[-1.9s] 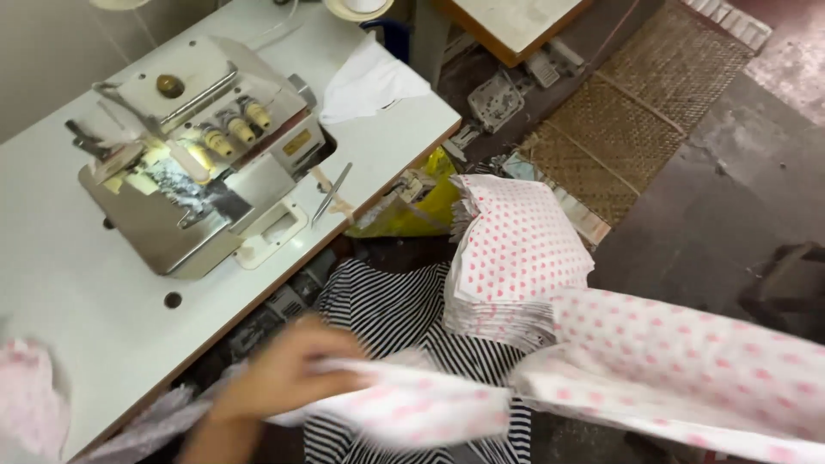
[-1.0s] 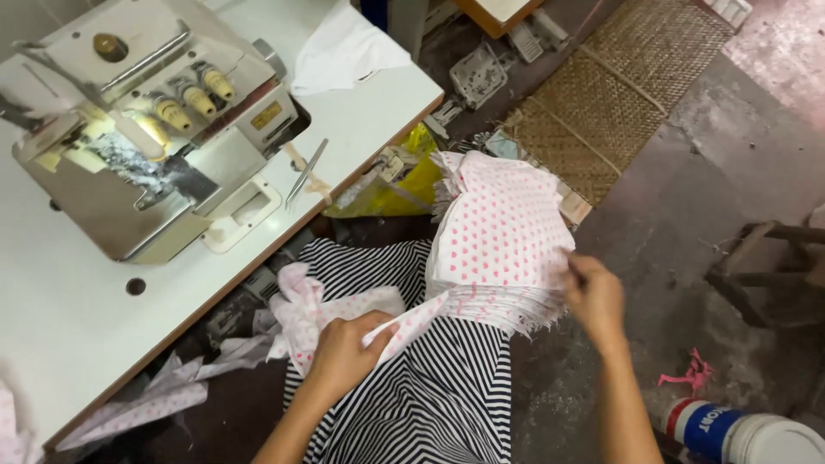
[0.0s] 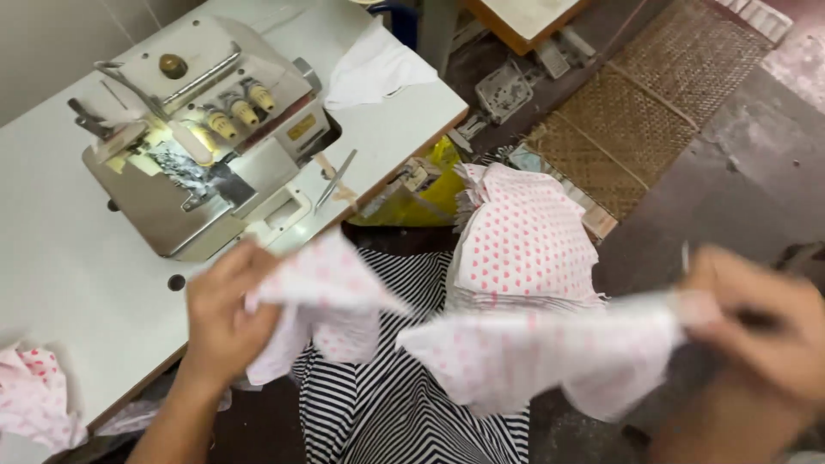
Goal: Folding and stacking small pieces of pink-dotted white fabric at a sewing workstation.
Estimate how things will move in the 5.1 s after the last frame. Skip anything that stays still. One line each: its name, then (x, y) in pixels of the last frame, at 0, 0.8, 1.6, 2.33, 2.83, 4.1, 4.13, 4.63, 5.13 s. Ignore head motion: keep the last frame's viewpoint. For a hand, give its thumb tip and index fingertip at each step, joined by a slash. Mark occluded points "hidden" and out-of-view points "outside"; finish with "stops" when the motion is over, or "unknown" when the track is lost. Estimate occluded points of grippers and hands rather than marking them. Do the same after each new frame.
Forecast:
small dark thread snips: (754, 320) (611, 283) (491, 284) (471, 304) (721, 346) (505, 329) (514, 350) (726, 413) (727, 232)
pink-dotted white fabric piece: (554, 351) (529, 238) (529, 238) (529, 238) (529, 238) hidden hidden hidden hidden
pink-dotted white fabric piece: (322, 294) (407, 321) (448, 299) (426, 314) (534, 396) (520, 238) stops
pink-dotted white fabric piece: hidden (334, 299) (339, 297) (334, 289) (306, 327) (436, 359) (437, 364) (583, 374) (594, 294)
pink-dotted white fabric piece: hidden hidden hidden hidden hidden (359, 290) (359, 290) (427, 303) (349, 300)
left hand: (286, 274)/(282, 278) (403, 326)/(407, 316) (346, 327)/(341, 304) (324, 303)/(331, 295) (235, 243)/(212, 225) (475, 386)/(478, 377) (478, 383)/(481, 374) (403, 312)/(410, 313) (354, 293)/(349, 284)
right hand: (672, 301)/(668, 303) (597, 286)/(603, 276) (465, 294)/(453, 281) (449, 319)/(440, 308) (644, 378)/(624, 348) (486, 364)/(490, 345) (498, 399)/(509, 370) (678, 429)/(670, 439) (697, 299)/(710, 289)

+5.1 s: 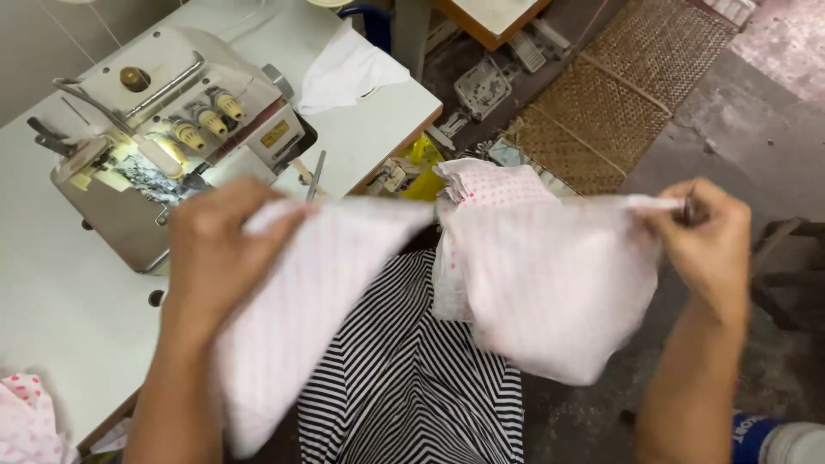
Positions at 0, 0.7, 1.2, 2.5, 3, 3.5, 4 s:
small dark thread snips: (690, 210) (596, 274) (509, 288) (762, 215) (596, 267) (477, 282) (540, 239)
pink-dotted white fabric piece: (561, 277) (507, 230) (507, 230) (507, 230) hidden hidden hidden
pink-dotted white fabric piece: (309, 296) (415, 325) (420, 335) (594, 146) (477, 203) stops
pink-dotted white fabric piece: (316, 278) (316, 278) (316, 278) (377, 206) (395, 327) (406, 334) (528, 306)
pink-dotted white fabric piece: hidden hidden hidden hidden (335, 274) (335, 274) (379, 291)
left hand: (319, 290)/(313, 281) (400, 338)/(401, 331) (425, 354)/(431, 344) (327, 185)/(328, 163) (367, 313)/(361, 338) (385, 312)/(389, 331) (351, 310)/(354, 308)
right hand: (666, 277)/(677, 267) (587, 273)/(589, 257) (493, 296)/(486, 280) (725, 175)/(731, 167) (588, 264)/(585, 253) (453, 298)/(443, 256) (496, 249)/(491, 236)

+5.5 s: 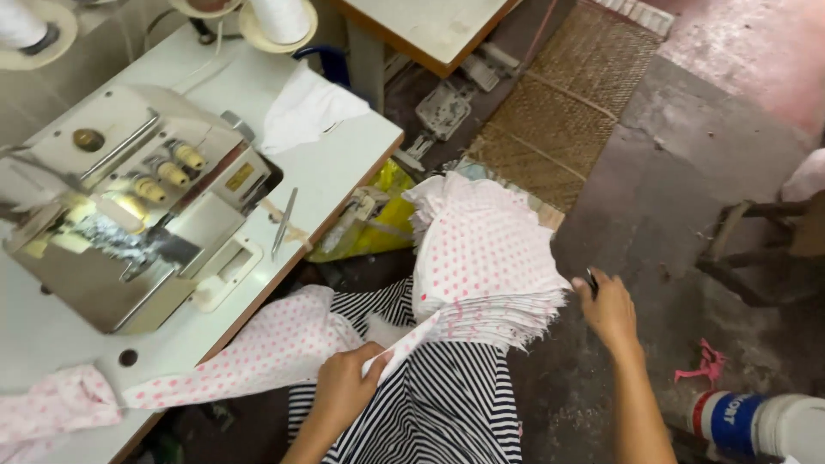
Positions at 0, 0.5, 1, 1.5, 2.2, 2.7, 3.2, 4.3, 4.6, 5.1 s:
small dark thread snips: (592, 281) (455, 380) (661, 192) (573, 289) (544, 376) (695, 221) (562, 278) (670, 208) (573, 280) (444, 323)
pink-dotted white fabric piece: (402, 343) (391, 389) (548, 264) (477, 246) (477, 246) (477, 246) hidden hidden hidden hidden
pink-dotted white fabric piece: (264, 348) (264, 348) (334, 337) (380, 330) (436, 408) (542, 157) (474, 245) (474, 245) hidden hidden
pink-dotted white fabric piece: hidden hidden hidden (261, 376) (282, 403) (369, 261) (386, 348) (537, 160) (477, 225) (480, 228)
pink-dotted white fabric piece: hidden hidden hidden hidden hidden hidden (258, 347) (361, 254) (363, 314) (391, 376)
left hand: (389, 355)/(388, 359) (413, 399)/(417, 394) (289, 278)/(277, 276) (377, 351)/(381, 349) (364, 441)/(370, 431) (309, 258)/(311, 244) (374, 361)/(373, 371) (285, 258)/(291, 244) (363, 343)/(368, 335) (404, 396)/(411, 387)
right hand: (577, 281)/(594, 268) (441, 428)/(404, 388) (617, 163)/(627, 172) (551, 285)/(576, 301) (514, 413)/(516, 402) (664, 183)/(667, 182) (553, 274)/(549, 256) (631, 185)/(636, 177) (553, 270)/(564, 272) (421, 350)/(401, 344)

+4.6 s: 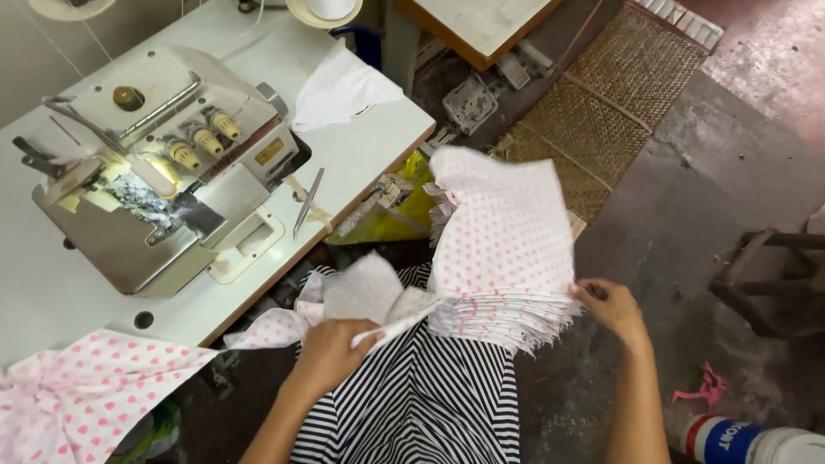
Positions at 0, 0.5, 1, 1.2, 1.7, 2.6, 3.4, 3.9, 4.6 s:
small dark thread snips: (596, 291) (465, 322) (650, 267) (731, 228) (601, 293) (656, 296) (561, 291) (475, 393) (792, 290)
pink-dotted white fabric piece: (380, 303) (404, 368) (538, 334) (580, 212) (504, 243) (504, 243) hidden hidden hidden
pink-dotted white fabric piece: (273, 326) (273, 326) (356, 264) (380, 245) (411, 328) (541, 358) (506, 238) stops
pink-dotted white fabric piece: hidden hidden hidden hidden (239, 319) (339, 349) (400, 339) (387, 421) (606, 190)
pink-dotted white fabric piece: hidden hidden hidden hidden hidden hidden (257, 327) (257, 327) (424, 279)
left hand: (379, 332)/(384, 325) (417, 390)/(424, 381) unknown
right hand: (576, 279)/(587, 282) (439, 346)/(419, 338) (634, 277)/(619, 276) (690, 194)/(692, 186) (579, 287)/(591, 281) (623, 295)/(625, 301) (549, 292)/(541, 273) (465, 438)/(470, 422) (729, 261)/(726, 276)

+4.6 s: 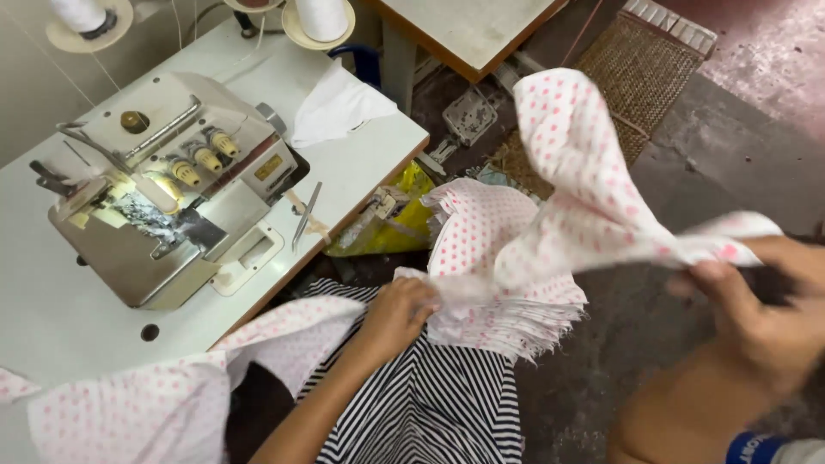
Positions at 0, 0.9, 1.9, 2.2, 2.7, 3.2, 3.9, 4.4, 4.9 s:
small dark thread snips: (768, 284) (633, 264) (660, 344) (718, 206) (592, 279) (460, 371) (661, 241) (475, 314) (550, 355)
pink-dotted white fabric piece: (586, 193) (518, 211) (490, 247) (490, 247) hidden hidden hidden hidden hidden
pink-dotted white fabric piece: (419, 286) (380, 251) (504, 373) (528, 232) (464, 260) (464, 260) (464, 260) hidden hidden
pink-dotted white fabric piece: hidden (291, 309) (328, 395) (334, 291) (381, 343) (388, 386) (502, 184) (453, 266) (453, 266)
pink-dotted white fabric piece: hidden hidden hidden hidden (210, 349) (210, 349) (348, 300) (402, 340) (400, 401)
pink-dotted white fabric piece: hidden hidden hidden hidden hidden hidden hidden (214, 387) (279, 399)
left hand: (439, 309)/(435, 287) (379, 305)/(384, 298) (296, 384)/(310, 360) (307, 256)/(307, 244) (394, 351)/(391, 347) (404, 400)/(410, 393) (351, 271)/(353, 261) (407, 347)/(406, 345) (284, 423)/(295, 406)
right hand: (706, 257)/(706, 273) (603, 255)/(603, 250) (617, 362)/(620, 355) (662, 173)/(684, 181) (571, 282)/(585, 289) (440, 396)/(417, 361) (623, 222)/(633, 214) (477, 293)/(464, 293) (511, 385)/(519, 384)

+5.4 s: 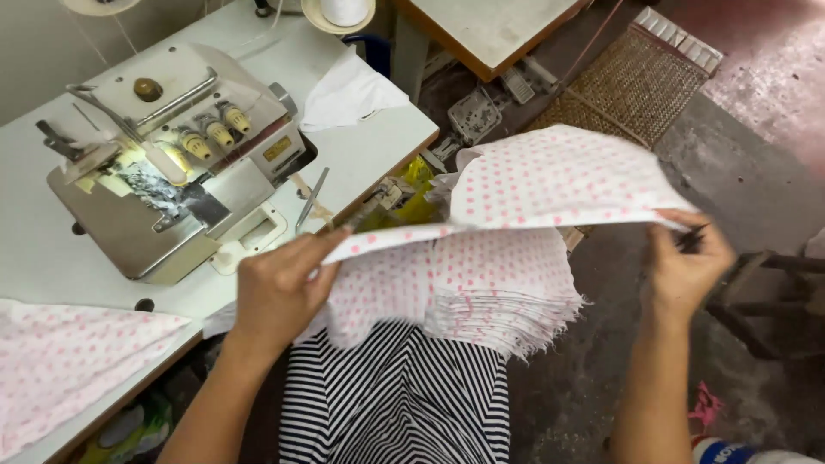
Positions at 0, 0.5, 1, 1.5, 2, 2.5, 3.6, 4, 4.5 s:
small dark thread snips: (690, 238) (527, 302) (523, 370) (716, 224) (731, 226) (671, 246) (652, 350) (714, 230) (549, 292)
pink-dotted white fabric piece: (561, 183) (488, 241) (488, 241) (488, 241) (488, 241) (488, 241) hidden hidden hidden
pink-dotted white fabric piece: (380, 271) (401, 345) (423, 396) (606, 188) (609, 267) (563, 166) (494, 245) (494, 245) hidden
pink-dotted white fabric piece: hidden (290, 305) (285, 331) (375, 263) (373, 297) (386, 204) (516, 387) (554, 156) (493, 245)
pink-dotted white fabric piece: hidden hidden hidden hidden hidden hidden (321, 354) (378, 250) (398, 332)
pink-dotted white fabric piece: hidden hidden hidden hidden hidden hidden (57, 379) (174, 293) (229, 304)
left hand: (337, 252)/(347, 234) (380, 353)/(390, 343) (350, 390)/(369, 343) (329, 227)/(314, 229) (348, 258)/(353, 251) (360, 241)/(374, 227) (293, 361)/(305, 353) (344, 212)/(345, 208) (397, 340)/(399, 331)
right hand: (647, 213)/(661, 215) (508, 295)/(502, 275) (499, 404)/(506, 396) (675, 203)/(686, 200) (699, 193)/(717, 212) (649, 222)/(656, 234) (603, 360)/(612, 363) (687, 190)/(691, 203) (531, 286)/(526, 269)

